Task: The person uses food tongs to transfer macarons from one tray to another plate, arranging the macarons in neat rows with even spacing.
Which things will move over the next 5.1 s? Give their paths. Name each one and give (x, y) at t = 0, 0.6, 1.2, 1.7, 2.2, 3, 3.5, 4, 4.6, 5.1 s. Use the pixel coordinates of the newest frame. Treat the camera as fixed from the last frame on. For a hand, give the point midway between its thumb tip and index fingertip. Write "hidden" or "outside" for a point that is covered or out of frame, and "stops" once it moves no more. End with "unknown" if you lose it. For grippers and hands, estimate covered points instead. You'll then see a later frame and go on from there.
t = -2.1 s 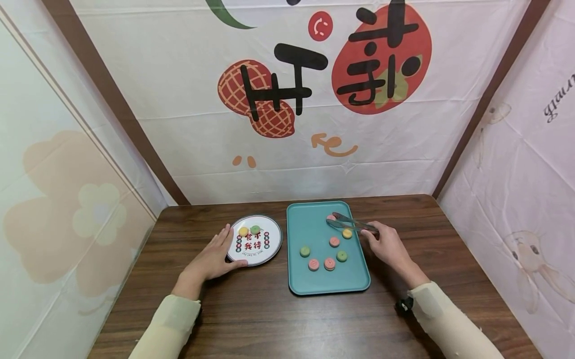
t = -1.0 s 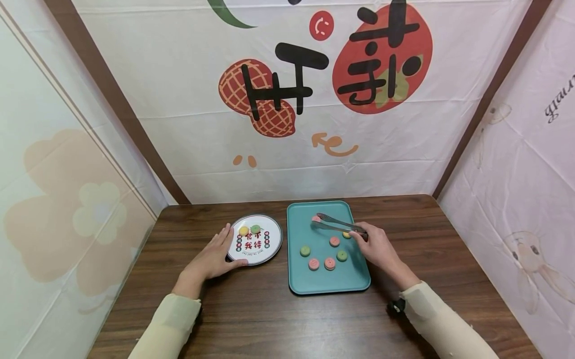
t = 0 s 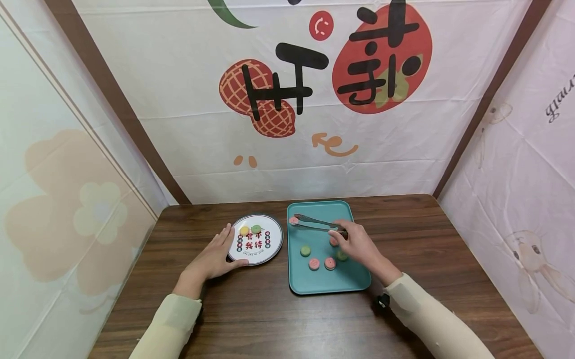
metal food tongs: (318, 225) (308, 225) (303, 226) (297, 228) (292, 228) (290, 228) (290, 229) (293, 227) (303, 229) (315, 231)
pink macaron: (295, 220) (283, 223) (278, 225) (273, 227) (270, 229) stops
right hand: (317, 229) (307, 229) (301, 229) (295, 230) (290, 229) (287, 229) (286, 230) (289, 230) (303, 232) (315, 236)

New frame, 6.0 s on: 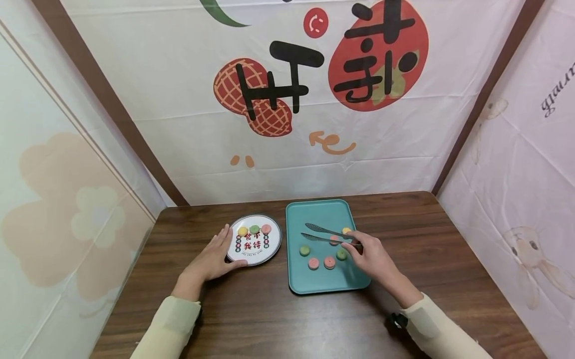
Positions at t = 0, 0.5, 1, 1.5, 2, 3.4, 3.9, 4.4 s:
metal food tongs: (328, 236) (328, 244) (330, 249) (332, 249) (331, 249) (328, 248) (324, 246) (317, 242)
green macaron: (304, 250) (304, 250) (304, 250) (304, 250) (305, 250) (302, 246) (298, 244) (292, 240)
right hand: (330, 241) (332, 248) (334, 251) (334, 250) (333, 252) (330, 252) (325, 249) (318, 245)

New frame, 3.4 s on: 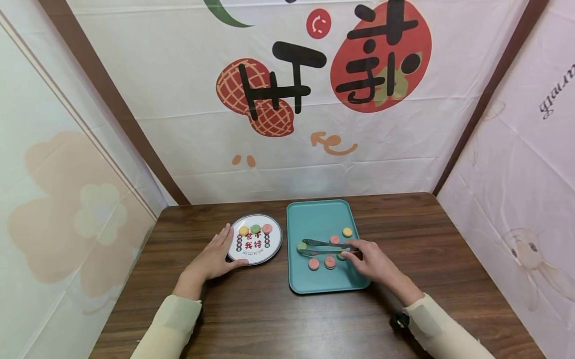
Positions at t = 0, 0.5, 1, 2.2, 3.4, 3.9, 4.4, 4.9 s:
metal food tongs: (328, 248) (323, 246) (317, 243) (298, 241) (280, 240) (274, 241) (270, 240) (267, 240)
green macaron: (302, 246) (298, 244) (292, 240) (272, 239) (254, 239) (250, 241) (246, 239) (243, 240)
right hand: (329, 252) (325, 249) (318, 246) (298, 243) (278, 243) (271, 245) (267, 243) (265, 243)

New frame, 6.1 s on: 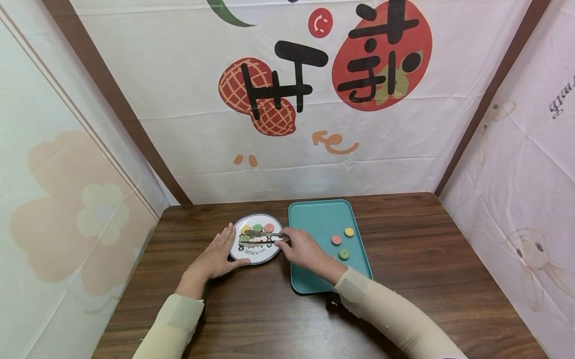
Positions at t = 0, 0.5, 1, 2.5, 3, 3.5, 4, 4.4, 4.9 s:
metal food tongs: (267, 239) (276, 236) (287, 236) (314, 237) (319, 241) (329, 246) (336, 253) (339, 259) (339, 262)
right hand: (264, 241) (273, 236) (286, 236) (314, 241) (322, 244) (333, 251) (340, 257) (342, 261) (341, 265)

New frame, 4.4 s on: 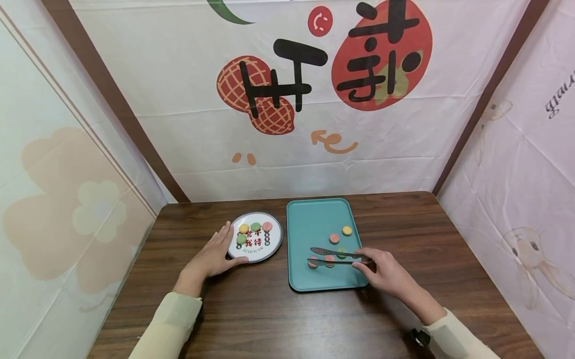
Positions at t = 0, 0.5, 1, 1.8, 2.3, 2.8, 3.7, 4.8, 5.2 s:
metal food tongs: (337, 258) (337, 261) (339, 264) (339, 266) (334, 262) (329, 254) (315, 246) (299, 239) (293, 237)
pink macaron: (313, 262) (313, 262) (313, 263) (311, 265) (307, 260) (301, 251) (287, 242) (273, 236) (267, 234)
right hand: (340, 260) (339, 264) (342, 267) (341, 269) (337, 265) (330, 259) (315, 249) (299, 240) (292, 239)

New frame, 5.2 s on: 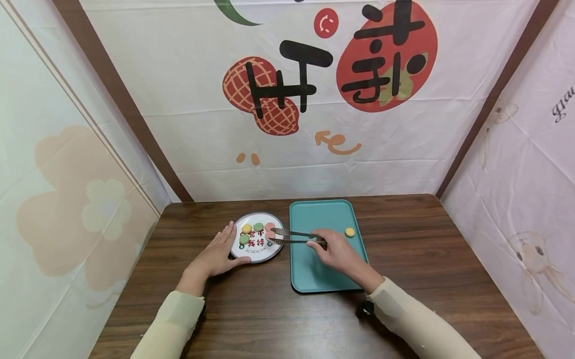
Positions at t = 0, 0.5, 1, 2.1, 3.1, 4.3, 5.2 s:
metal food tongs: (296, 237) (290, 237) (288, 237) (283, 238) (283, 239) (297, 237) (313, 236)
pink macaron: (270, 234) (265, 235) (263, 235) (258, 237) stops
right hand: (296, 239) (289, 238) (285, 238) (279, 242) (280, 240) (295, 240) (313, 239)

